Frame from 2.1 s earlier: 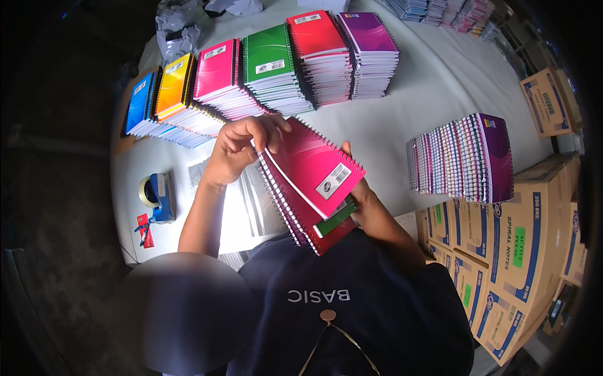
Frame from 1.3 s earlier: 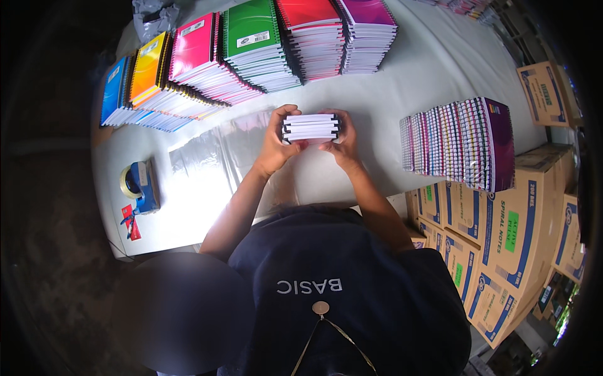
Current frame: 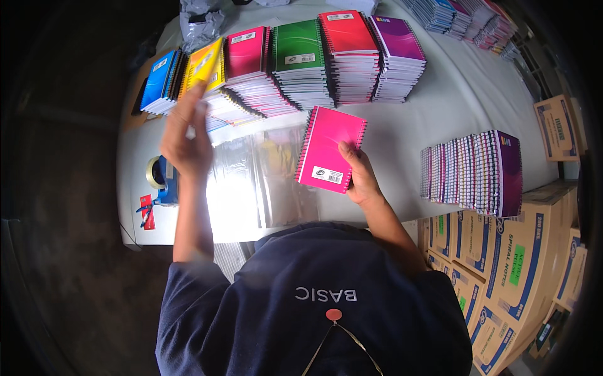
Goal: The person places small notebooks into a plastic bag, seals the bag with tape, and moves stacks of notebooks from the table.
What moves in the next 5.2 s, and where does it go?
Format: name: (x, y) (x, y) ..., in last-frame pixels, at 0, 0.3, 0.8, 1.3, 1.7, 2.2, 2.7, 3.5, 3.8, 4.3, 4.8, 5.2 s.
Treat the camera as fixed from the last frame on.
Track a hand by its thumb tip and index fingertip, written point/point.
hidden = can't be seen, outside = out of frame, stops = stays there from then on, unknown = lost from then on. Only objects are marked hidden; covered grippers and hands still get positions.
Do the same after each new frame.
bundle of assorted spiral notebooks: (331, 150) (331, 156) (323, 160) (322, 192) (328, 181) (307, 181) (247, 196) (258, 187) (263, 206) (245, 175) (243, 180) (246, 179)
left hand: (203, 101)/(201, 87) (282, 149)/(285, 125) (149, 92)/(147, 89) (298, 174)/(295, 186) (168, 67)/(156, 71) (280, 174)/(300, 171) (243, 216)/(223, 167) (267, 206)/(253, 172) (252, 204)/(250, 183) (248, 199)/(247, 189) (226, 169)/(223, 157) (235, 178)/(232, 159)
right hand: (345, 143)/(332, 139) (340, 152)/(331, 143) (332, 155)/(320, 147) (343, 156)/(309, 169) (344, 157)/(319, 160) (323, 165)/(307, 162) (257, 215)/(262, 165) (255, 207)/(270, 165) (269, 200)/(270, 182) (253, 189)/(275, 183) (260, 168)/(274, 151) (263, 175)/(272, 154)

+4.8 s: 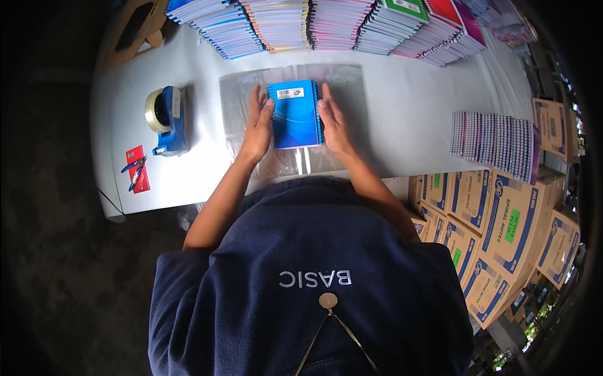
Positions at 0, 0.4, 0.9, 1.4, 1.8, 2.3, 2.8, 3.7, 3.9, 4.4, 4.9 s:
clear plastic bag: (294, 121) (294, 121) (294, 121) (293, 120) (294, 125) (278, 140) (286, 137) (299, 126) (302, 125) (297, 122) (297, 126)
left hand: (271, 101)/(256, 88) (280, 112)/(268, 92) (242, 121)/(222, 112) (250, 124)/(245, 105) (250, 144)/(243, 144) (248, 143)/(249, 146) (239, 139)/(241, 144) (277, 126)/(270, 130) (293, 123)/(286, 125) (304, 138)/(295, 103) (295, 115)/(285, 87)
right hand: (316, 102)/(323, 87) (310, 111)/(317, 90) (354, 113)/(364, 102) (341, 115)/(342, 102) (357, 118)/(362, 105) (294, 159)/(274, 176) (340, 143)/(336, 145) (330, 114)/(332, 113) (312, 116)/(313, 123) (304, 123)/(305, 130) (301, 122)/(304, 126)

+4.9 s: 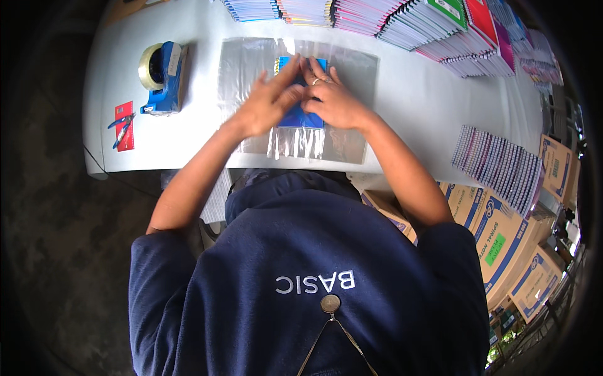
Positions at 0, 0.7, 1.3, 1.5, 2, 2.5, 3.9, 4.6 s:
bundle of assorted spiral notebooks: (302, 94) (302, 93) (305, 92) (304, 93) (299, 98) (295, 91) (297, 72) (298, 80)
clear plastic bag: (301, 103) (302, 102) (302, 102) (301, 102) (297, 105) (293, 100) (298, 72) (298, 80)
left hand: (300, 91)/(295, 60) (288, 166)/(296, 162) (153, 90)/(161, 96) (145, 128)/(152, 130) (308, 83)/(278, 89) (279, 80)/(264, 63) (299, 57)/(306, 53) (127, 91)/(121, 98)
right hand: (305, 100)/(307, 104) (313, 109)/(307, 117) (311, 109)/(305, 65) (308, 108)/(303, 64) (300, 104)/(296, 61) (295, 93)/(333, 66) (298, 99)/(291, 77) (299, 100)/(308, 77)

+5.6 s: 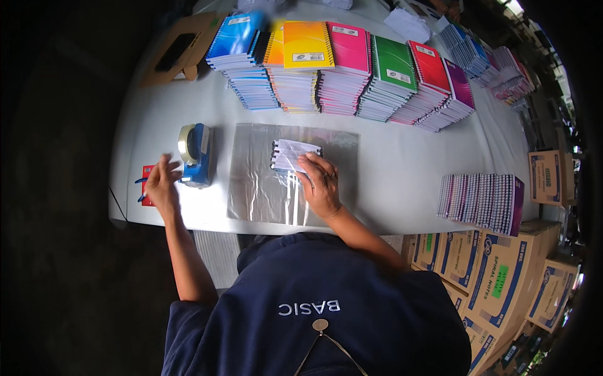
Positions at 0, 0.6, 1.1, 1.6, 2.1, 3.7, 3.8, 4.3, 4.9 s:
left hand: (164, 155)/(174, 156) (289, 177)/(283, 193) (277, 177)/(265, 145) (237, 143)/(226, 106) (288, 138)/(284, 141) (302, 167)/(296, 146) (309, 173)/(299, 144) (286, 135)/(267, 102) (289, 149)/(294, 141)
right hand: (297, 173)/(300, 160) (304, 178)/(290, 160) (317, 182)/(330, 129) (335, 160)/(341, 123) (303, 149)/(299, 137) (303, 141)/(314, 119) (298, 149)/(316, 123) (290, 171)/(286, 148) (297, 168)/(297, 151)

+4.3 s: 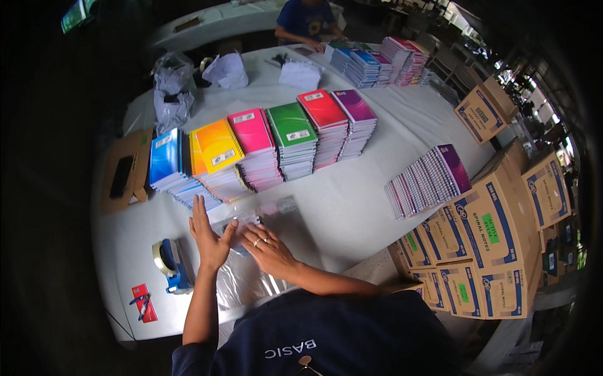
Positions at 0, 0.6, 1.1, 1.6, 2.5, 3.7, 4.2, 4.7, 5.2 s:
bundle of assorted spiral notebooks: (242, 235) (246, 236) (243, 234) (245, 233) (243, 237) (383, 207) (392, 204) (398, 200) (398, 200)
clear plastic bag: (242, 235) (246, 236) (243, 234) (245, 233) (243, 237) (383, 207) (392, 204) (398, 200) (398, 200)
bundle of assorted spiral notebooks: hidden hidden hidden hidden hidden hidden hidden (354, 104) (385, 100)
left hand: (236, 223)/(211, 202) (244, 233)/(245, 226) (153, 265)/(150, 263) (171, 281)/(176, 281) (253, 246)/(256, 265) (365, 221)/(369, 198) (400, 226)/(376, 193) (365, 135)/(365, 113) (379, 109)/(374, 105)
right hand: (253, 251)/(241, 233) (257, 245)/(250, 232) (254, 242)/(252, 225) (258, 238)/(254, 228) (257, 244)/(243, 233) (384, 237)/(402, 222) (441, 182)/(456, 173) (447, 181)/(461, 171) (419, 180)/(439, 162)

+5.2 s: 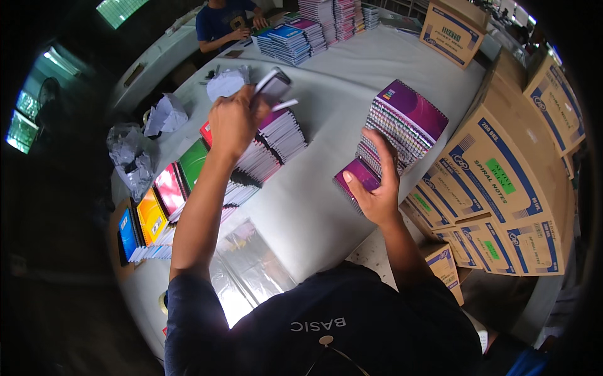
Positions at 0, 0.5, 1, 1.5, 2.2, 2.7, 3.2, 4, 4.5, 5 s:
bundle of assorted spiral notebooks: (272, 89) (310, 208) (307, 209) (319, 226) (299, 227) (298, 244) (311, 214) (284, 241) (268, 246) (267, 261)
left hand: (268, 106)/(261, 103) (232, 137)/(225, 123) (279, 224)/(279, 213) (212, 179)/(201, 165) (182, 198)/(175, 194) (259, 221)/(268, 205) (258, 182)/(247, 179) (235, 250)/(219, 232) (258, 271)/(256, 259) (278, 273)/(251, 251)
right hand: (348, 174)/(367, 140) (316, 206)/(307, 198) (321, 192)/(298, 197) (322, 223)/(311, 216) (305, 218)/(293, 220) (304, 219)/(287, 226) (329, 203)/(310, 200) (289, 231)/(277, 227) (284, 228)/(273, 224) (276, 277)/(266, 238)

